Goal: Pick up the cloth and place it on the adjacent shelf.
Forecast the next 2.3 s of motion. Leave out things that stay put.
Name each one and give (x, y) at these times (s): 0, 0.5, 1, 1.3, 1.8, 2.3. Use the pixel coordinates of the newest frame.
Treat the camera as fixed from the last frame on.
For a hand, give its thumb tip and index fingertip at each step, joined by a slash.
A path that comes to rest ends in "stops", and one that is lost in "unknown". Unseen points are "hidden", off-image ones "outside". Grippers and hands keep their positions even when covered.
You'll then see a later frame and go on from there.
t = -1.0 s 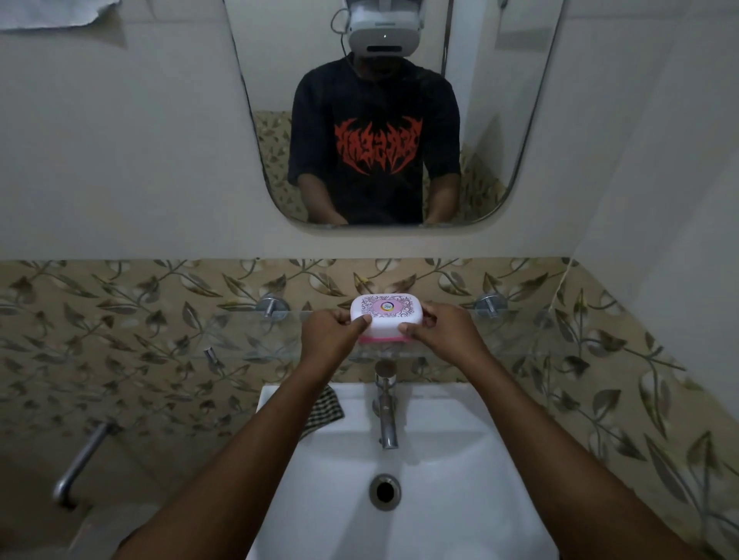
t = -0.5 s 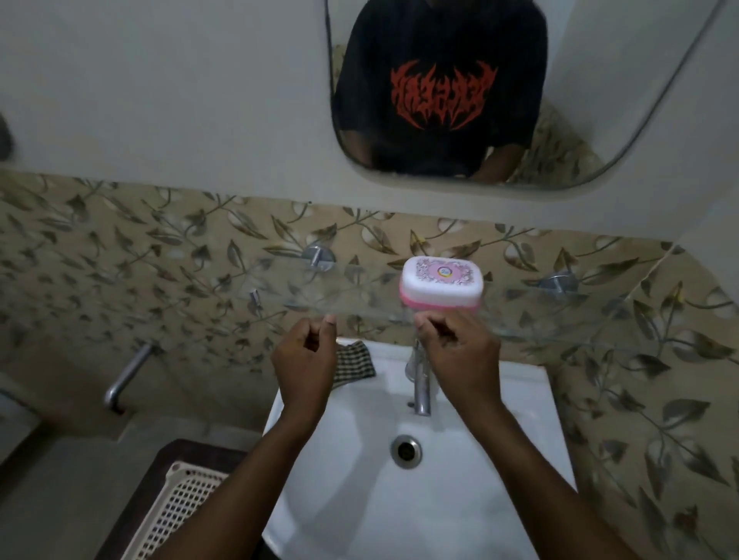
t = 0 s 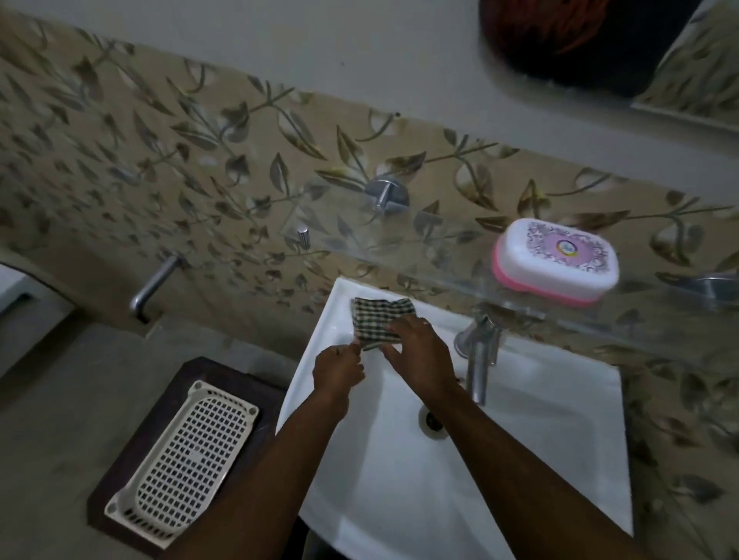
green checkered cloth: (380, 320) (369, 320) (355, 345) (316, 373) (198, 435) (185, 456)
left hand: (357, 340)/(362, 351) (348, 330)/(366, 334) (342, 352)/(349, 352) (280, 406)/(298, 394) (92, 517)/(70, 518) (117, 511)/(86, 527)
right hand: (384, 348)/(389, 327) (381, 330)/(378, 319) (350, 367)/(356, 354) (340, 371)/(334, 387) (239, 381)/(219, 380) (199, 419)/(197, 411)

